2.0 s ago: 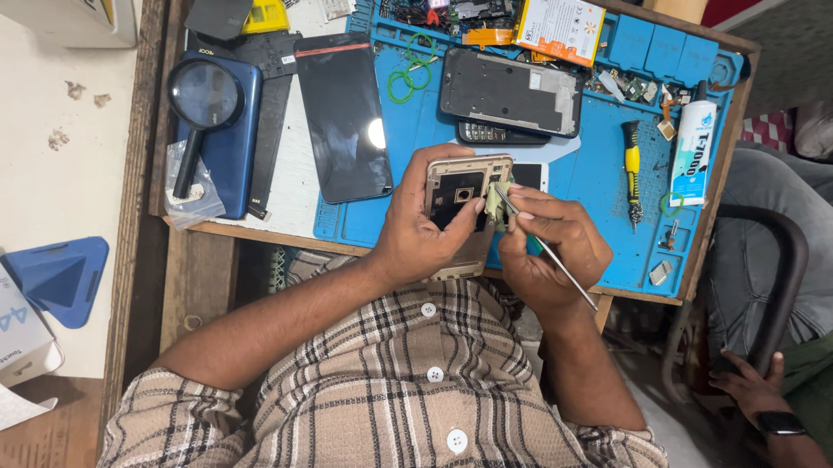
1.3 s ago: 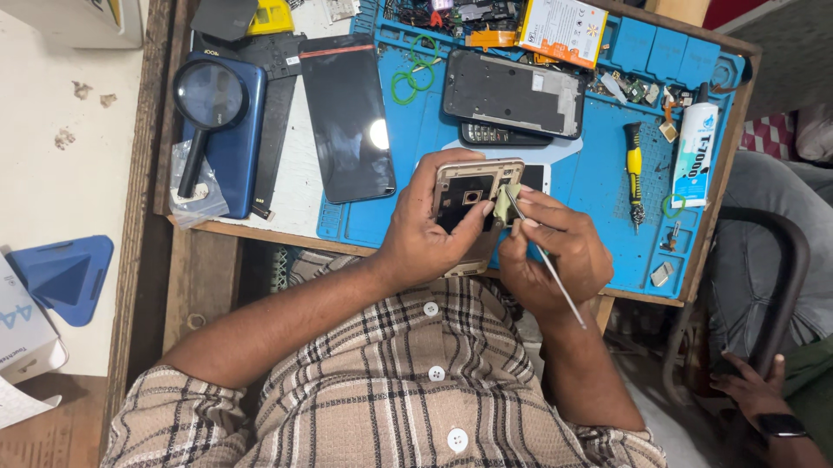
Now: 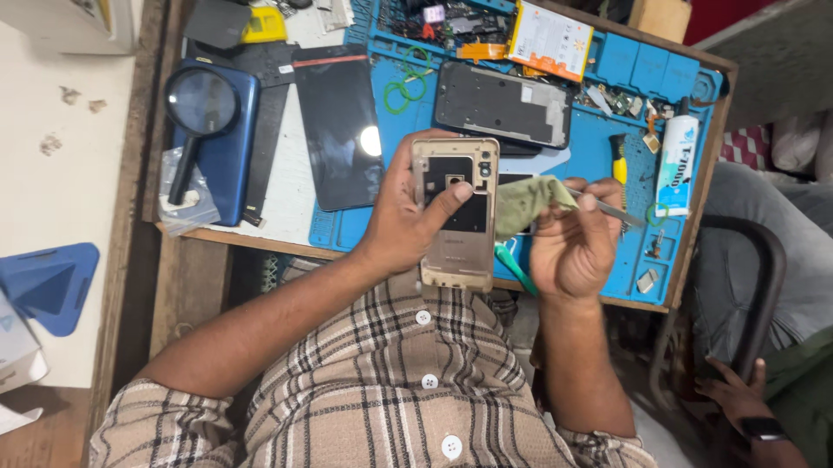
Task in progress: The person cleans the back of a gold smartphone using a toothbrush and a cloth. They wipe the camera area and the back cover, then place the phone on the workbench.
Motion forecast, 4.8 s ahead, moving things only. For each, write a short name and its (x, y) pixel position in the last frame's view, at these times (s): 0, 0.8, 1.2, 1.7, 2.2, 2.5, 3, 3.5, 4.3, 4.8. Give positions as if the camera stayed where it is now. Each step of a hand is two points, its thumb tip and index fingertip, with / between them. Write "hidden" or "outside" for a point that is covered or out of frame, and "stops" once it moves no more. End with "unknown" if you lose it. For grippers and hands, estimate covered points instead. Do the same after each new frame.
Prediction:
gold phone back cover: (457, 214) (390, 219) (403, 215) (464, 222) (470, 222) (474, 218) (469, 224) stops
light green cloth: (528, 203) (544, 195) (541, 194) (524, 200) (541, 204) (542, 205) (526, 199) (507, 208) (506, 209) (501, 205)
metal tweezers: (604, 207) (625, 209) (629, 208) (593, 243) (600, 198) (615, 211) (579, 269) (579, 257) stops
left hand: (467, 184)/(455, 141) (409, 158)/(481, 198) (431, 164)/(480, 181) (479, 182)/(466, 156) (478, 200)/(501, 171) (493, 214)/(503, 191) (502, 228)/(498, 204) (491, 216)/(485, 204) (484, 219)/(483, 203) (484, 216)/(500, 187)
right hand: (590, 200)/(595, 191) (608, 195)/(610, 195) (612, 194)/(615, 195) (563, 218)/(588, 217) (593, 197)/(590, 184) (601, 208)/(608, 198) (541, 240)/(565, 243) (545, 229)/(564, 231) (532, 232)/(554, 230) (536, 231)/(550, 230)

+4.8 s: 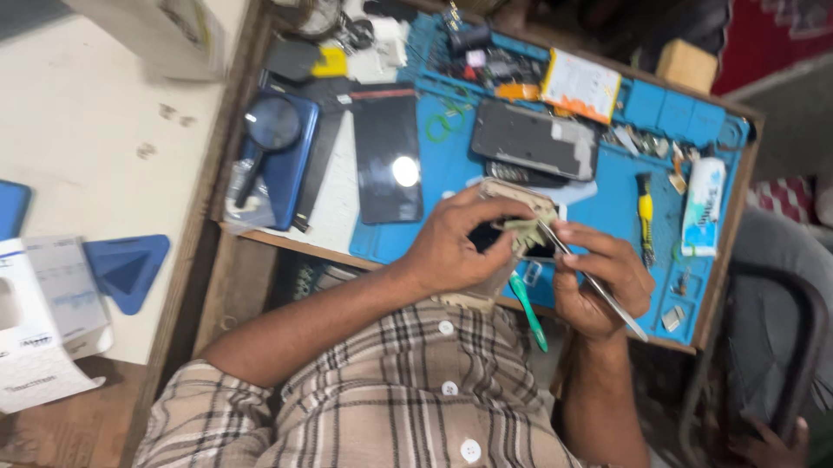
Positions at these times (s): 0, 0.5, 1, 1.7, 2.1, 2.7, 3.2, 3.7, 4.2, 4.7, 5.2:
light green cloth: (528, 231) (528, 238) (541, 230) (537, 225) (535, 226) (526, 227) (516, 233) (512, 236) (511, 235) (506, 236) (500, 231)
metal tweezers: (595, 283) (588, 287) (597, 290) (586, 282) (591, 285) (589, 276) (594, 271) (589, 272) (582, 273) (576, 274) (560, 271)
left hand: (512, 241)/(528, 215) (515, 248)/(540, 212) (524, 238)/(522, 164) (527, 241)/(519, 191) (528, 249)/(517, 191) (527, 251)/(510, 186) (506, 235)/(505, 188) (505, 242)/(507, 192) (504, 240)/(506, 201) (486, 213)/(512, 187) (448, 164)/(516, 170)
right hand: (560, 258)/(573, 257) (554, 249)/(565, 248) (564, 262)/(583, 258) (551, 253)/(572, 251) (555, 247)/(575, 252) (555, 244)/(570, 248) (556, 248)/(568, 248) (550, 246)/(564, 247) (543, 247)/(555, 246) (536, 250)/(550, 248) (521, 247)/(534, 248)

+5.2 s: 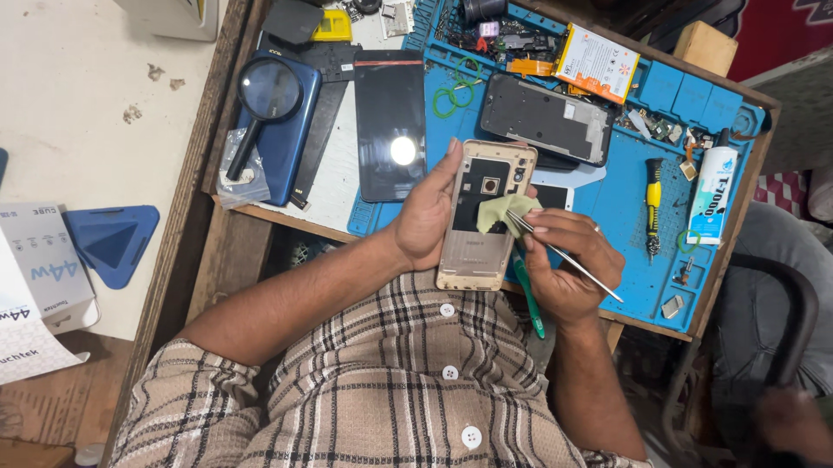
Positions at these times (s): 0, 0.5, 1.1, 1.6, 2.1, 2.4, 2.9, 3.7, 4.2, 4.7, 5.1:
gold phone back cover: (485, 216) (492, 227) (493, 229) (489, 232) (491, 236) (492, 232) (490, 232) (489, 239) (484, 239) (487, 235) (487, 232)
metal tweezers: (565, 256) (560, 253) (566, 254) (558, 262) (553, 260) (555, 261) (545, 265) (554, 271) (549, 265) (556, 268) (555, 275)
left hand: (453, 141)/(524, 150) (469, 162)/(540, 167) (468, 167)/(522, 175) (458, 165)/(531, 168) (459, 176)/(517, 184) (458, 175)/(524, 177) (450, 168)/(513, 175) (490, 198)/(532, 173) (490, 201)/(522, 171) (495, 208)/(523, 171) (496, 210)/(522, 165)
right hand: (526, 230)/(539, 232) (519, 227)/(532, 229) (528, 222)/(542, 224) (517, 235)/(536, 237) (517, 229)/(531, 233) (525, 226)/(540, 233) (514, 234)/(530, 239) (517, 236)/(532, 239) (511, 234)/(527, 235) (518, 234)/(536, 235) (512, 242)/(527, 242)

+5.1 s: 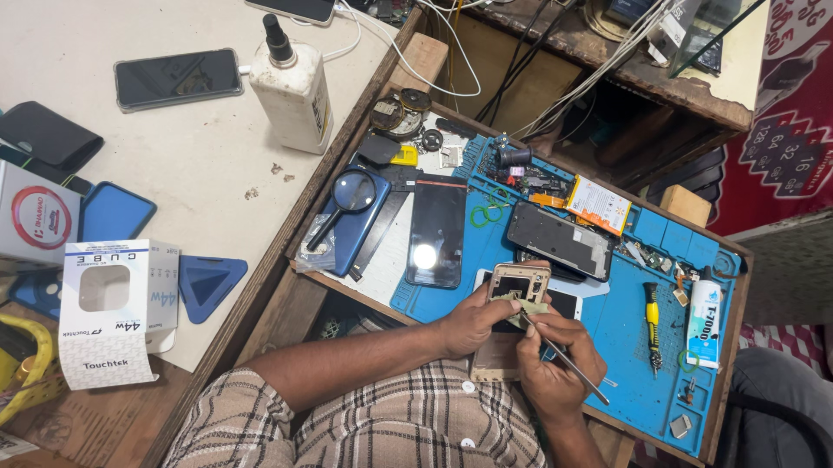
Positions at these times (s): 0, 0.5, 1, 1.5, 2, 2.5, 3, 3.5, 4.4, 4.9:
gold phone back cover: (509, 322) (507, 316) (509, 318) (510, 319) (511, 318) (489, 304) (482, 233) (547, 294) (449, 234) (447, 243)
light green cloth: (526, 311) (526, 313) (520, 310) (514, 309) (536, 312) (596, 327) (573, 284) (570, 301) stops
metal tweezers: (568, 361) (555, 361) (566, 352) (558, 342) (594, 338) (647, 364) (596, 330) (558, 314) stops
left hand: (517, 303)/(539, 271) (513, 297)/(538, 268) (511, 312)/(538, 278) (516, 313)/(536, 281) (515, 296)/(536, 278) (503, 288)/(517, 251) (486, 228)/(496, 209) (556, 303)/(560, 275) (448, 244)/(443, 242) (450, 223)/(461, 228)
right hand: (530, 329)/(542, 330) (529, 330)/(539, 336) (539, 322)/(551, 327) (533, 316)/(545, 320) (566, 325)/(572, 310) (610, 337)/(623, 338) (592, 342)/(590, 307) (668, 381)/(670, 375) (520, 422)/(523, 413) (525, 415)/(530, 409)

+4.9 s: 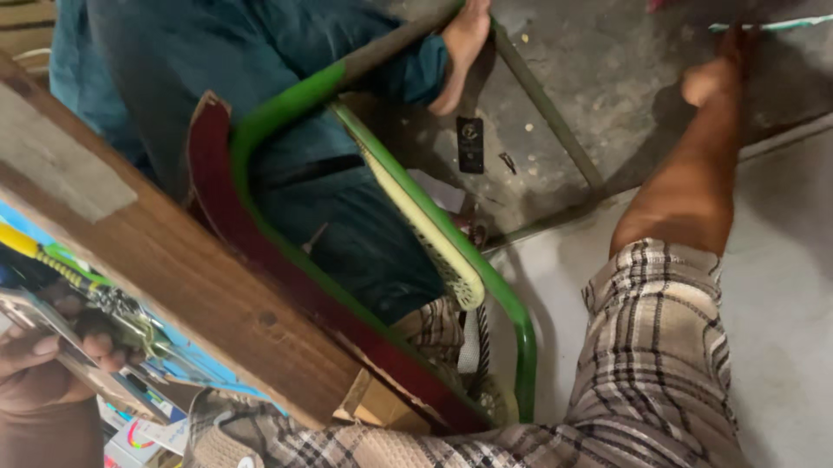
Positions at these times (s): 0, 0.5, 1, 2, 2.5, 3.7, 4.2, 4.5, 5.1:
gold phone back cover: (78, 361) (141, 321) outside outside outside outside outside outside outside
light green cloth: (130, 319) (130, 319) (130, 319) outside outside stops
left hand: (47, 343)/(75, 311) (115, 334)/(146, 308) outside outside outside outside outside outside outside
right hand: (624, 105)/(633, 82) (550, 158)/(547, 144) (715, 85)/(714, 67) (55, 373)/outside outside/(47, 420) outside/(11, 373) outside outside outside

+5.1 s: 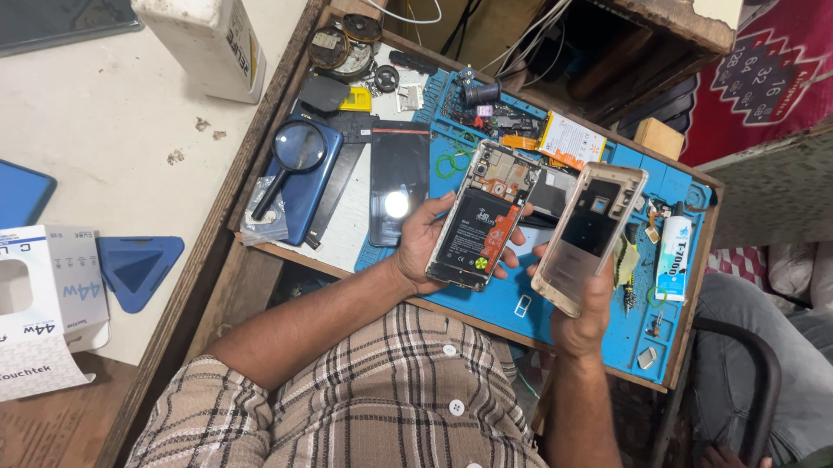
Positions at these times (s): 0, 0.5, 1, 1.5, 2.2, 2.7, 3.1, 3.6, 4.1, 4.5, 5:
gold phone back cover: (590, 237) (520, 244) (453, 213) stops
light green cloth: (626, 257) (626, 257) (626, 257) (630, 234) (601, 251) (596, 189) outside outside outside outside outside
white phone with exposed battery: (484, 216) (469, 196) (506, 221) (502, 234) (484, 250) (493, 256) (483, 264) (482, 276) (479, 268) (477, 285) (493, 290)
white pump bottle: (206, 45) (206, 45) (206, 45) (206, 45) (206, 45) (206, 45) (206, 45) (202, 6) outside outside outside
left hand: (450, 190)/(525, 208) (431, 198)/(503, 183) (466, 195)/(531, 207) (468, 195)/(541, 224) (443, 191)/(535, 237) (470, 196)/(542, 250) (480, 197)/(532, 252) (498, 212)/(528, 262) (485, 202)/(525, 257) (497, 219)/(529, 270) (511, 223)/(540, 244)
right hand: (598, 281)/(574, 231) (506, 290)/(542, 243) (532, 270)/(559, 236) (632, 245)/(641, 249) (630, 226)/(630, 228) (601, 168)/(609, 167) outside outside outside outside outside

